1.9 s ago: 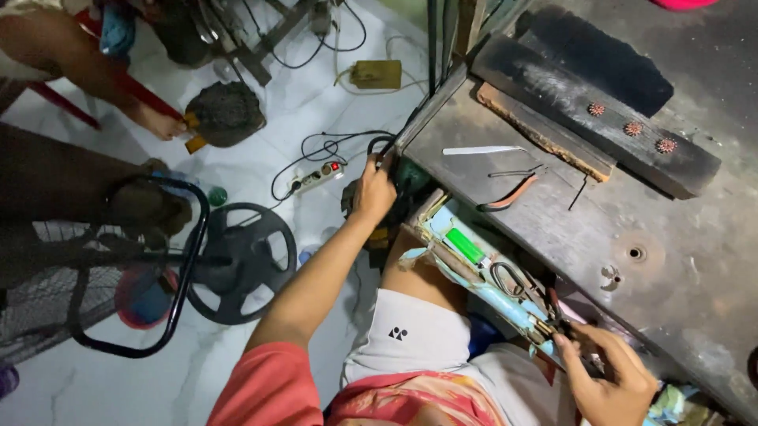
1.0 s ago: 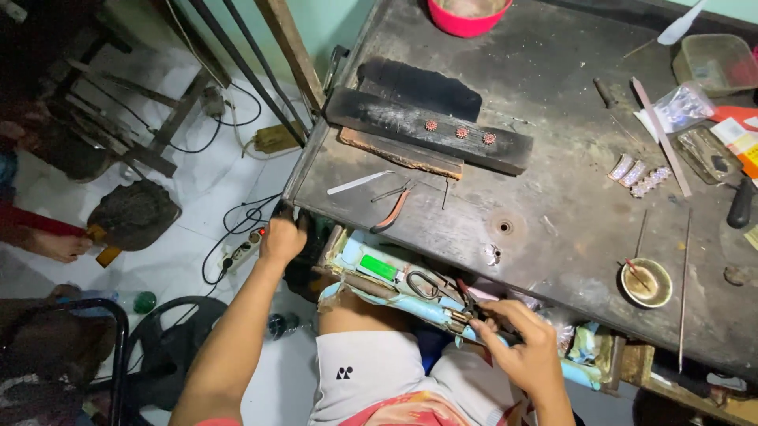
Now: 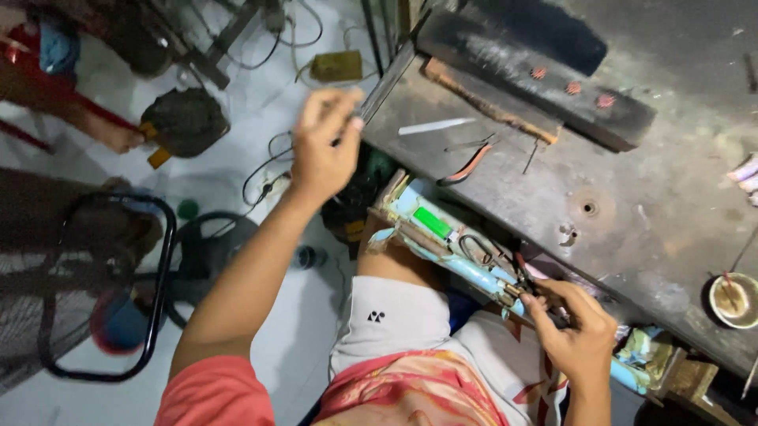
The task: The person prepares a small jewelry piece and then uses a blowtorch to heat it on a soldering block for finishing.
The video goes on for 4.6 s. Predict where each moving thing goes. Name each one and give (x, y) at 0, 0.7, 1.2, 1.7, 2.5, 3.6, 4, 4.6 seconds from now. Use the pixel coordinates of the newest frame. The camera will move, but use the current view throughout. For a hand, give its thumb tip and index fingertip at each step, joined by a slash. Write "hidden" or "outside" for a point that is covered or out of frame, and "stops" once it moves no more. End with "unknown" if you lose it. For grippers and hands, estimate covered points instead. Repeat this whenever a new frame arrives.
clear plastic bottle: (307, 257) (306, 259) (315, 265) (305, 269) (328, 254) (296, 194) (286, 199) (278, 198)
blue bottle cap: hidden (294, 264) (294, 261) hidden hidden (511, 266) stops
left hand: (354, 119)/(361, 92) (310, 265)/(299, 247) (306, 274)/(286, 232) (331, 275)/(281, 231) (344, 267)/(327, 221) (321, 212)/(293, 170) (320, 208)/(294, 166) (313, 205)/(294, 166)
right hand: (528, 295)/(538, 284) (526, 299)/(533, 285) (341, 310)/(337, 270) (311, 259)/(305, 251) (356, 228)/(344, 225) (507, 278)/(525, 257) stops

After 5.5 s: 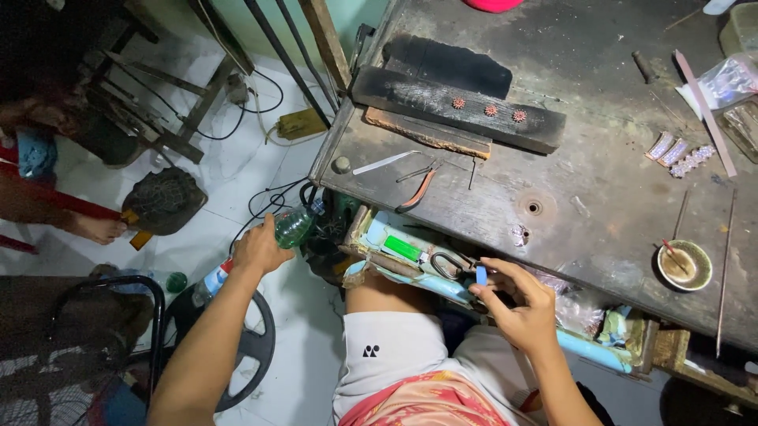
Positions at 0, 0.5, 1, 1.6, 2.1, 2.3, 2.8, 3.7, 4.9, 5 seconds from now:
clear plastic bottle: (258, 252) (257, 250) (257, 249) (256, 249) (256, 249) (256, 248) (256, 248) (256, 247) (301, 295) (300, 306)
blue bottle cap: (481, 276) (480, 276) (481, 276) (480, 276) (481, 276) (481, 276) (480, 277) (480, 277) (363, 243) (357, 253)
left hand: (293, 252)/(270, 221) (292, 252)/(269, 219) (290, 251)/(269, 221) (289, 251)/(269, 223) (288, 250)/(268, 218) (288, 250)/(268, 219) (288, 250)/(267, 218) (288, 249)/(268, 220) (331, 314)/(321, 267) (328, 325)/(323, 274)
right hand: (475, 287)/(485, 263) (474, 288)/(484, 264) (474, 288)/(482, 263) (474, 288)/(483, 263) (474, 288)/(483, 263) (474, 288)/(483, 263) (475, 288)/(483, 263) (474, 288)/(483, 263) (368, 257)/(357, 234) (364, 265)/(351, 245)

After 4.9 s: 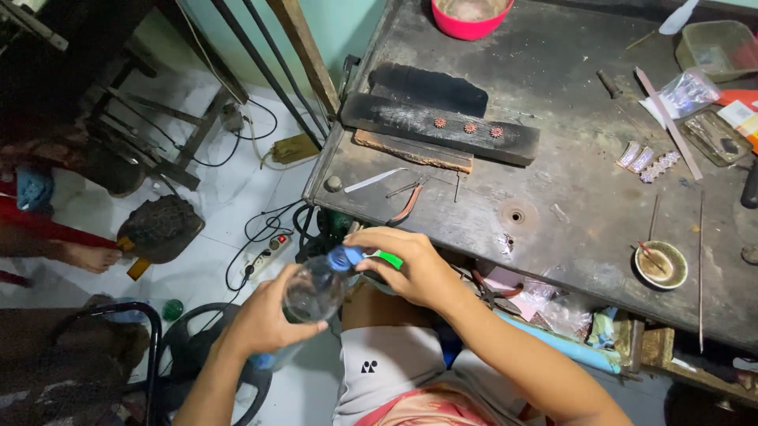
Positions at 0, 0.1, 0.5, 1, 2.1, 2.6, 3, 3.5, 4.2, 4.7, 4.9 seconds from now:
clear plastic bottle: (296, 310) (295, 321) (295, 348) (289, 338) hidden hidden hidden hidden hidden hidden hidden
blue bottle cap: (352, 254) (346, 264) (349, 272) (259, 338) hidden hidden hidden hidden hidden hidden hidden
small round metal cap: (334, 183) (334, 183) (334, 183) (334, 183) (334, 183) (330, 184) (277, 232) hidden hidden hidden hidden
left hand: (326, 328)/(315, 282) (322, 338)/(317, 290) (312, 362)/(324, 318) (295, 308)/(270, 310) (319, 189)/(327, 168) (333, 197)/(334, 180) (293, 225)/(285, 216) (319, 234)/(311, 239) (315, 238)/(308, 238) (317, 234)/(313, 242) (325, 241)/(309, 240)
right hand: (357, 267)/(347, 246) (353, 274)/(341, 257) (335, 274)/(361, 278) (434, 312)/(444, 319) (497, 316)/(505, 309) (497, 318)/(504, 309) (498, 314)/(508, 310) (503, 308)/(508, 308) stops

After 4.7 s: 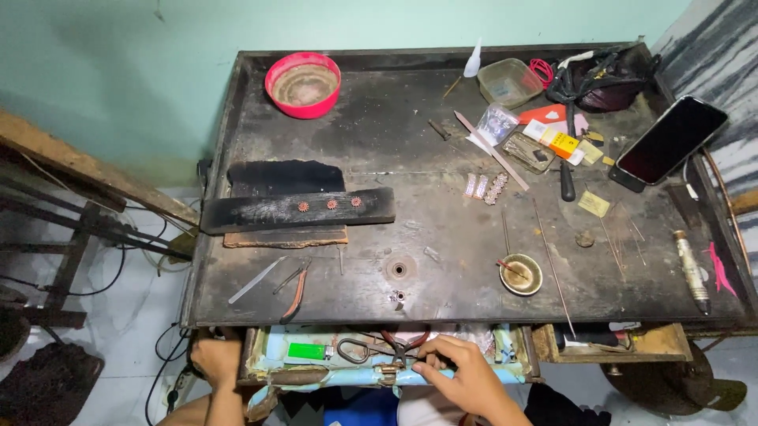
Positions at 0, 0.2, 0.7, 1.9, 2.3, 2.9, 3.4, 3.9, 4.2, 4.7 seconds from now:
metal blowtorch: hidden hidden hidden (151, 407) (215, 401) (380, 334) (392, 313) (361, 316) (357, 318) (279, 304)
green lighter: (307, 351) (307, 351) (307, 351) (307, 351) (307, 351) (299, 361) (311, 317) (340, 275) (322, 342) (297, 356)
left hand: (227, 340)/(226, 350) (241, 342)/(222, 347) (231, 342)/(220, 345) (182, 421)/(182, 411) outside/(290, 423) (324, 366)/(313, 365) (311, 321)/(323, 313) (331, 252)/(335, 283) (335, 329)/(330, 346) (278, 339)/(268, 314)
right hand: (416, 363)/(420, 361) (416, 363)/(420, 362) (415, 363)/(420, 361) outside/(310, 410) outside (390, 384)/(367, 366) (393, 380)/(404, 326) (364, 382)/(377, 319) (353, 375)/(367, 314) (304, 407)/(308, 320)

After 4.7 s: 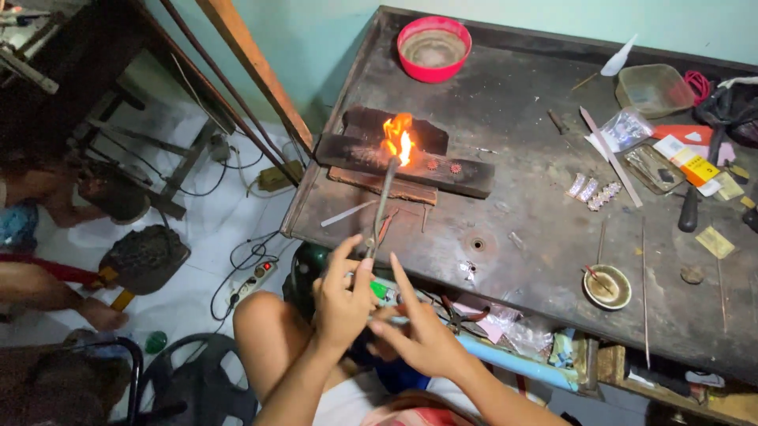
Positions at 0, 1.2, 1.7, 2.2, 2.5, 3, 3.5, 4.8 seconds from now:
metal blowtorch: (374, 234) (370, 222) (372, 217) (368, 218) (374, 215) (367, 217) stops
left hand: (366, 263)/(362, 240) (358, 254)/(363, 226) (360, 244)/(365, 222) (356, 247)/(361, 225) (360, 244)/(370, 218) (354, 248)/(360, 222) stops
right hand: (373, 326)/(394, 257) (473, 321)/(465, 303) stops

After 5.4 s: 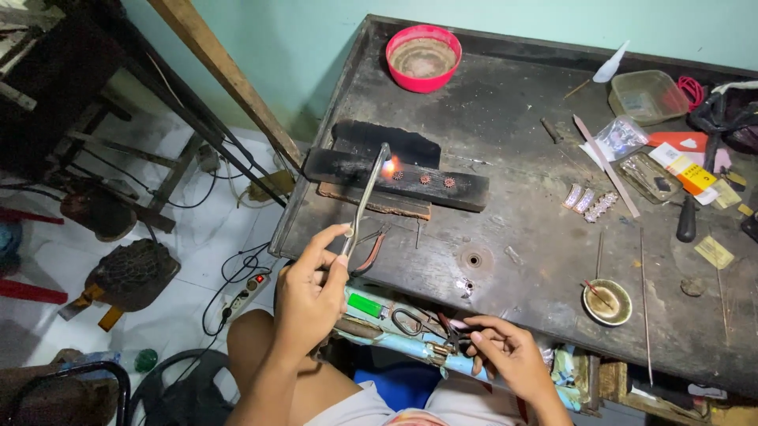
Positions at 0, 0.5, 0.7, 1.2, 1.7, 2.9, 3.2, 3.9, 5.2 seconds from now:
metal blowtorch: (354, 227) (351, 234) (356, 227) (362, 237) (350, 235) (366, 237) (360, 226) (365, 236) (366, 222)
left hand: (340, 260)/(351, 232) (338, 265)/(348, 238) (342, 255)/(353, 226) (347, 267)/(359, 239) (336, 267)/(346, 236) (350, 268)/(362, 241) (343, 257)/(355, 229) (349, 265)/(360, 237) (350, 252)/(366, 222)

